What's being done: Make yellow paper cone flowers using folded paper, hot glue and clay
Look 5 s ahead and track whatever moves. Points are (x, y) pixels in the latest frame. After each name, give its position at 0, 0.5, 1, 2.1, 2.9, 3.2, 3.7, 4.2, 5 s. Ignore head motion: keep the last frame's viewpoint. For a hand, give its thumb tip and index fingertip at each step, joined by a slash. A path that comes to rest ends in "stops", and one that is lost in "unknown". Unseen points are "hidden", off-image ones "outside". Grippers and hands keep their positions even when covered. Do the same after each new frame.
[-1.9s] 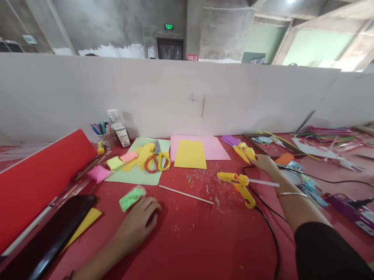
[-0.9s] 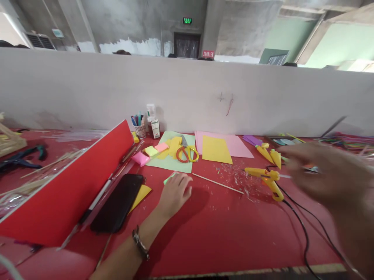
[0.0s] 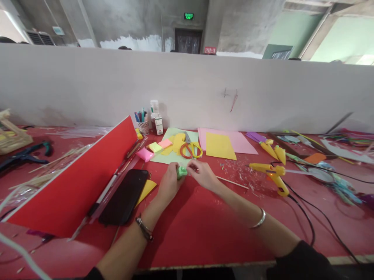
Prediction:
bag of green clay: (182, 171) (184, 174) (188, 179) (191, 183) (193, 186) (194, 186) (198, 191) (198, 199) (192, 206)
left hand: (182, 175)/(179, 168) (186, 176)/(182, 169) (195, 181)/(193, 178) (196, 186)/(195, 180) (201, 189)/(199, 184) (201, 186)/(199, 184) (197, 179)/(201, 184) (201, 182)/(197, 192) (206, 188)/(195, 197)
right hand: (186, 170)/(187, 172) (189, 170)/(195, 179) (195, 175)/(193, 174) (198, 185)/(191, 183) (201, 181)/(200, 184) (200, 183)/(200, 183) (203, 182)/(205, 188) (201, 187)/(209, 195) (198, 194)/(203, 202)

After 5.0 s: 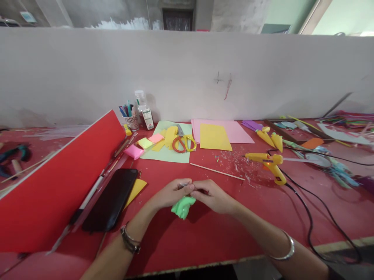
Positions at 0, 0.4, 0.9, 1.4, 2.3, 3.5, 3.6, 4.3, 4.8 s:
bag of green clay: (183, 206) (190, 205) (191, 206) (181, 177) (160, 156) (159, 160) stops
yellow paper sheet: (215, 137) (215, 137) (215, 137) (215, 137) hidden (219, 196) (216, 196) (193, 182) (193, 169)
left hand: (198, 186)/(187, 194) (193, 182)/(183, 194) (194, 182)/(187, 196) (182, 172)/(182, 171) (162, 164)/(151, 149) (198, 203)/(203, 187) (194, 198)/(197, 189) (188, 194)/(194, 196) (185, 170)/(189, 172)
right hand: (190, 192)/(196, 200) (191, 187)/(201, 193) (191, 184)/(198, 192) (197, 170)/(198, 177) unknown

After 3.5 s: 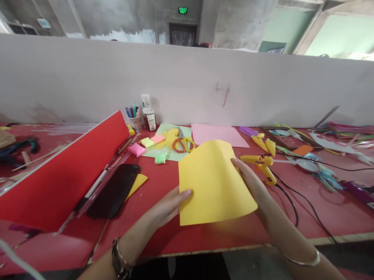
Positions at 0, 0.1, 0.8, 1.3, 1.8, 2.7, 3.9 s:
yellow paper sheet: (213, 184) (211, 185) (192, 171) (192, 162) (188, 164) (187, 167) (188, 168)
left hand: (196, 190)/(200, 181) (192, 187)/(195, 183) (187, 183)/(192, 188) (185, 164)/(188, 168) (189, 175)/(193, 173) (191, 181)/(189, 188) (190, 178)/(191, 185)
right hand: (229, 161)/(220, 160) (227, 165)/(221, 163) (188, 203)/(179, 181) (195, 170)/(192, 156) (191, 173)/(188, 169) (193, 167)/(189, 167) (189, 173)/(188, 170)

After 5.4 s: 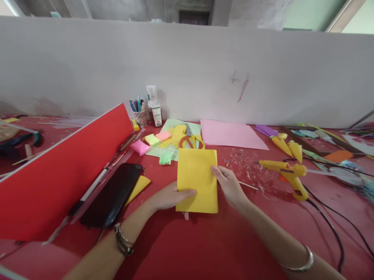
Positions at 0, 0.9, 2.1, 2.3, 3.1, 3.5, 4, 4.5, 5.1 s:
yellow paper sheet: (197, 180) (197, 202) (201, 223) (199, 232) (198, 238) (207, 240) (210, 242) (206, 239) (193, 233)
left hand: (201, 192)/(198, 195) (184, 169)/(184, 150) (191, 204)/(181, 213) (194, 200)/(177, 215) (192, 204)/(186, 212) (180, 198)/(173, 209) (190, 205)/(182, 214) (196, 204)/(187, 217) (182, 200)/(176, 210)
right hand: (211, 166)/(206, 176) (200, 184)/(201, 201) (198, 209)/(206, 212) (199, 201)/(201, 205) (197, 211)/(206, 216) (212, 210)/(236, 221) (214, 208)/(229, 221) (218, 206)/(217, 215) (212, 208)/(212, 211)

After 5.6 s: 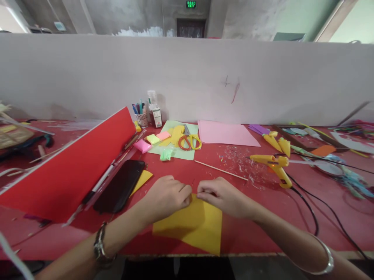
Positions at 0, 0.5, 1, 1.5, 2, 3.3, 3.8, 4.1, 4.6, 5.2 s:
yellow paper sheet: (193, 224) (194, 216) (198, 217) (193, 215) (201, 184) (194, 192) (198, 193) (198, 196) (199, 196) (198, 201)
left hand: (185, 189)/(181, 199) (182, 187)/(174, 199) (191, 192)/(179, 205) (185, 193)/(170, 206) (176, 181)/(178, 179) (203, 192)/(193, 196) (195, 188)/(198, 191) (171, 184)/(166, 195) (183, 183)/(184, 182) (183, 180)/(188, 173)
right hand: (198, 195)/(206, 203) (203, 191)/(208, 199) (207, 192)/(208, 200) (210, 191)/(208, 193) (216, 176)/(216, 185) (195, 204)/(196, 197) (197, 192)/(202, 201) (216, 180)/(218, 187) (220, 181)/(220, 180) (221, 195)/(219, 195)

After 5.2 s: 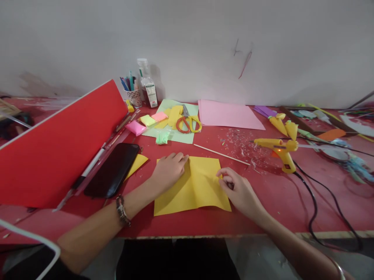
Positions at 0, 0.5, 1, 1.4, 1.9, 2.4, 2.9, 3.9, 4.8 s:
yellow paper sheet: (196, 185) (198, 186) (203, 186) (207, 186) (227, 185) (226, 184) (226, 184) (224, 190) (215, 185)
yellow paper half sheet: hidden hidden hidden hidden (177, 186) (177, 204) (183, 102) (186, 135) (186, 135)
left hand: (181, 165)/(186, 157) (181, 165)/(186, 157) (188, 186)/(191, 171) (189, 186)/(191, 170) (192, 191)/(189, 166) (178, 238)/(188, 216) (178, 119)/(179, 109) (208, 196)/(210, 169) (212, 197)/(208, 171)
right hand: (221, 180)/(219, 180) (225, 185)/(223, 187) (226, 189)/(226, 187) (230, 193)/(230, 197) (243, 194)/(242, 197) (243, 194)/(240, 192) (244, 195)/(240, 198) (241, 200)/(233, 202) (218, 176)/(223, 183)

